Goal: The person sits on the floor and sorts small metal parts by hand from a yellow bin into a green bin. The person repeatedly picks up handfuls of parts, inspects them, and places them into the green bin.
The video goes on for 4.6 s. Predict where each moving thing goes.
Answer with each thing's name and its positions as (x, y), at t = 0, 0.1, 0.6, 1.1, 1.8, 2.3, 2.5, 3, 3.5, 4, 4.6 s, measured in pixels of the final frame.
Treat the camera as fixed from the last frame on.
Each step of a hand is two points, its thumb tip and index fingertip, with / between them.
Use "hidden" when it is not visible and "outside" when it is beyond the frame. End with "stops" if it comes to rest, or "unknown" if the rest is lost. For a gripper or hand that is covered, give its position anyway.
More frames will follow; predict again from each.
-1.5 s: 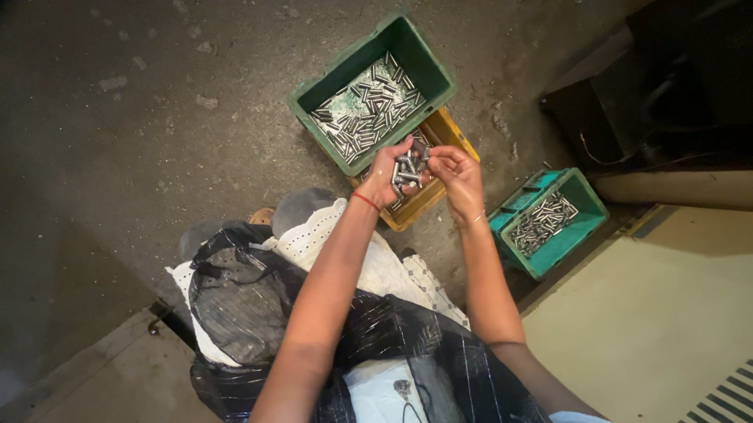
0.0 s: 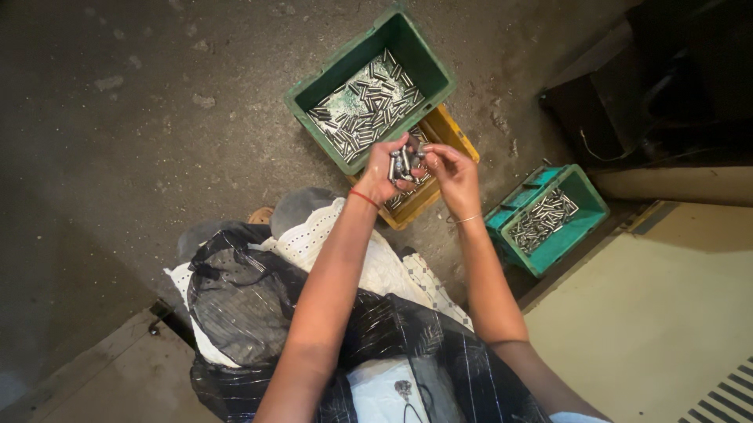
small flat steel gauge block: (413, 146) (414, 147) (415, 146) (374, 127) (378, 131) (409, 139) (405, 138) (415, 150) (414, 146) (424, 153) hidden
handful of steel pins: (401, 165) (403, 165) (402, 166) (373, 155) (378, 159) (398, 161) (397, 160) (409, 171) (405, 167) (412, 172) (408, 178)
left hand: (404, 133)/(408, 149) (405, 133)/(411, 149) (406, 132)/(410, 148) (360, 118)/(372, 131) (362, 127)/(376, 140) (397, 127)/(404, 144) (394, 128)/(401, 145) (403, 141)/(411, 154) (404, 135)/(408, 153) (413, 140)/(419, 157) (412, 142)/(421, 149)
right hand: (427, 156)/(424, 148) (426, 154)/(425, 149) (427, 156)/(426, 155) (379, 184)/(380, 166) (393, 163)/(388, 152) (424, 153)/(422, 146) (418, 152)/(417, 146) (445, 188)/(454, 167) (441, 164)/(439, 154) (434, 163)/(438, 156) (416, 161)/(414, 153)

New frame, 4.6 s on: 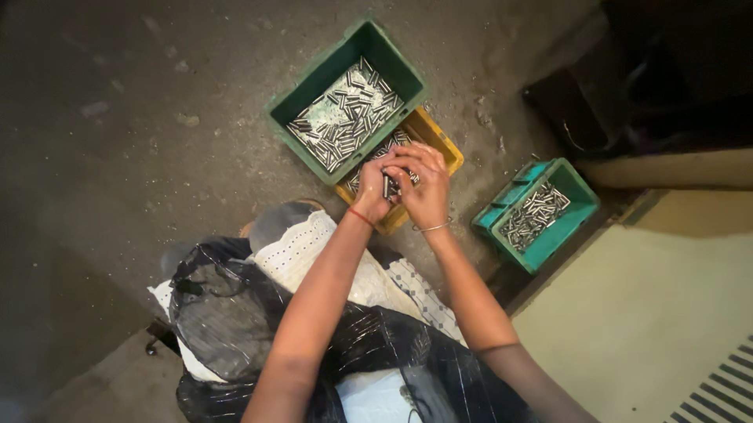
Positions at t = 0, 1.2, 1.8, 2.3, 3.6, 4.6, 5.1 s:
small flat steel gauge block: hidden (406, 162) (395, 156) (402, 158) (404, 158) (393, 148) (403, 156)
handful of steel pins: (389, 184) (394, 183) (388, 178) (392, 179) (392, 175) (385, 170) (392, 171)
right hand: (391, 168)/(389, 161) (414, 178)/(421, 169) (417, 160)/(414, 152) (413, 171)/(413, 165) (411, 171)/(413, 162) (411, 162)/(412, 152) (416, 168)/(425, 161)

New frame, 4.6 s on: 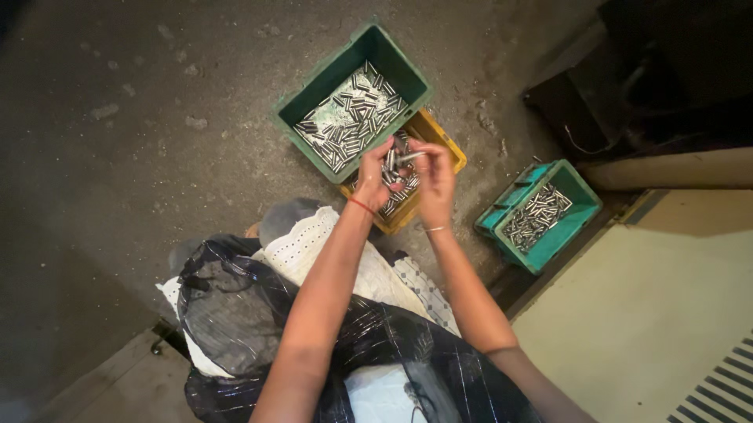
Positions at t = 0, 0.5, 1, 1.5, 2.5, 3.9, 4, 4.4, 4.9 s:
right hand: (417, 158)/(418, 149) (421, 166)/(430, 159) (422, 166)/(436, 164) (408, 169)/(415, 158) (419, 170)/(416, 164) (526, 202)/(541, 187) (478, 199)/(477, 189) (389, 183)/(403, 172) (419, 163)/(421, 152)

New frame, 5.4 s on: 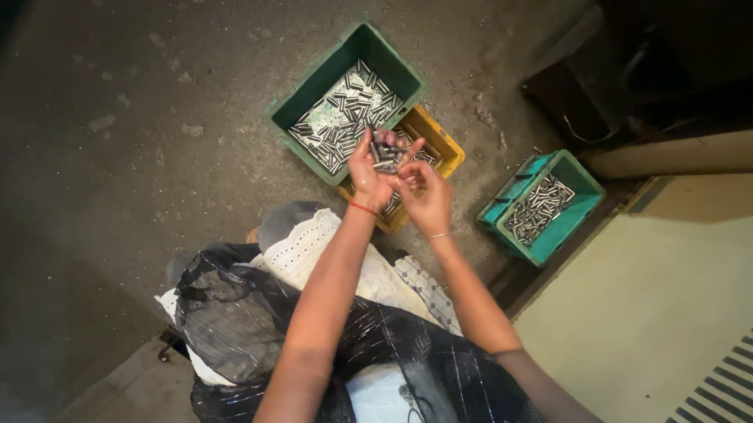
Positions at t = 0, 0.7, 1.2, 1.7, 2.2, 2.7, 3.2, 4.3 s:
small flat steel gauge block: (384, 146) (400, 147) (388, 138) (398, 144) (390, 143) (385, 143) (396, 147) (397, 145)
left hand: (365, 129)/(380, 140) (390, 136)/(404, 150) (375, 130)/(384, 139) (386, 132)/(396, 143) (378, 131)/(388, 140) (372, 132)/(385, 143) (386, 134)/(397, 144) (386, 129)/(402, 133)
right hand: (392, 177)/(401, 170) (413, 158)/(412, 148) (403, 181)/(410, 165) (416, 160)/(421, 142) (417, 164)/(415, 155) (404, 175)/(409, 163) (407, 156)/(406, 146) (406, 158)/(409, 145)

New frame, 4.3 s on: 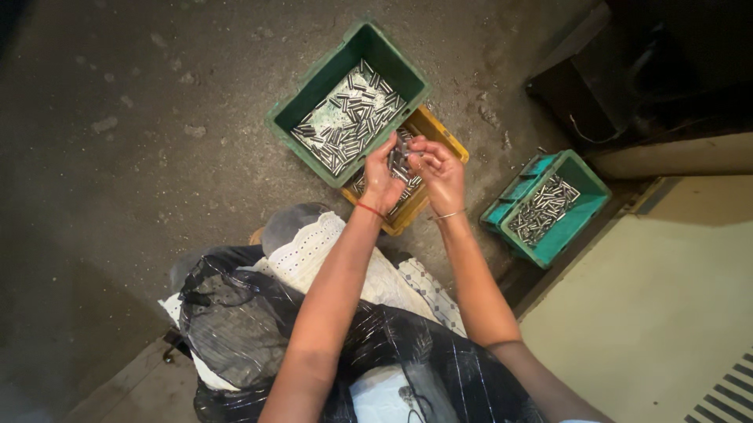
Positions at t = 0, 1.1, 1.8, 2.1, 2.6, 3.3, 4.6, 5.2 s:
left hand: (390, 130)/(406, 135) (391, 132)/(422, 136) (387, 130)/(398, 141) (392, 128)/(424, 132) (392, 131)/(410, 136) (383, 125)/(396, 128) (395, 125)/(418, 128) (392, 125)/(427, 131)
right hand: (410, 160)/(413, 147) (419, 157)/(413, 151) (411, 169)/(417, 148) (424, 155)/(418, 144) (414, 154)/(413, 146) (411, 157)/(412, 147) (418, 154)/(417, 145) (405, 174)/(411, 155)

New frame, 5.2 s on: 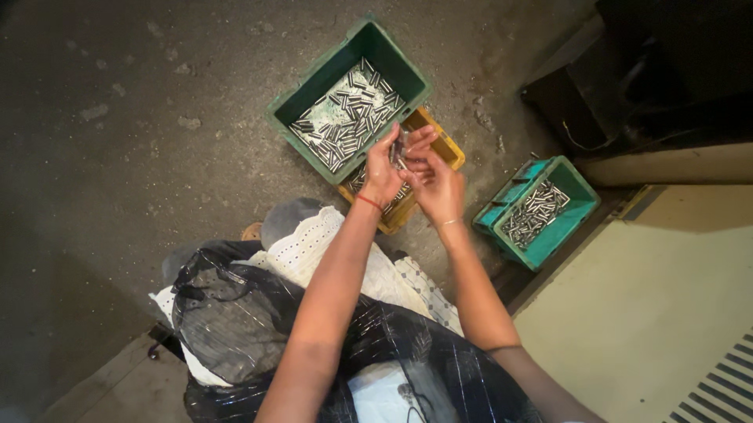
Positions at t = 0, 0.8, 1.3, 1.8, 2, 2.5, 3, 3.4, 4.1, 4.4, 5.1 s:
small flat steel gauge block: (401, 139) (409, 138) (396, 129) (413, 139) (414, 143) (412, 130) (370, 124) (323, 95) (317, 94) (314, 100) (317, 93)
handful of steel pins: (397, 159) (398, 154) (389, 144) hidden hidden hidden hidden hidden hidden hidden hidden
left hand: (392, 123)/(427, 130) (399, 128)/(411, 131) (381, 118)/(405, 120) (401, 126)/(419, 129) (405, 129)/(420, 136) (393, 130)/(419, 131) (350, 118)/(369, 118) (299, 83)/(319, 95) (287, 91)/(310, 97) (284, 92)/(306, 101) (294, 88)/(312, 95)
right hand: (404, 173)/(410, 154) (414, 152)/(416, 144) (411, 173)/(423, 156) (431, 156)/(429, 145) (423, 150)/(423, 141) (415, 165)/(415, 154) (424, 151)/(426, 143) (341, 98)/(368, 64) (318, 149)/(310, 137) (339, 170)/(314, 154) (295, 141)/(283, 129)

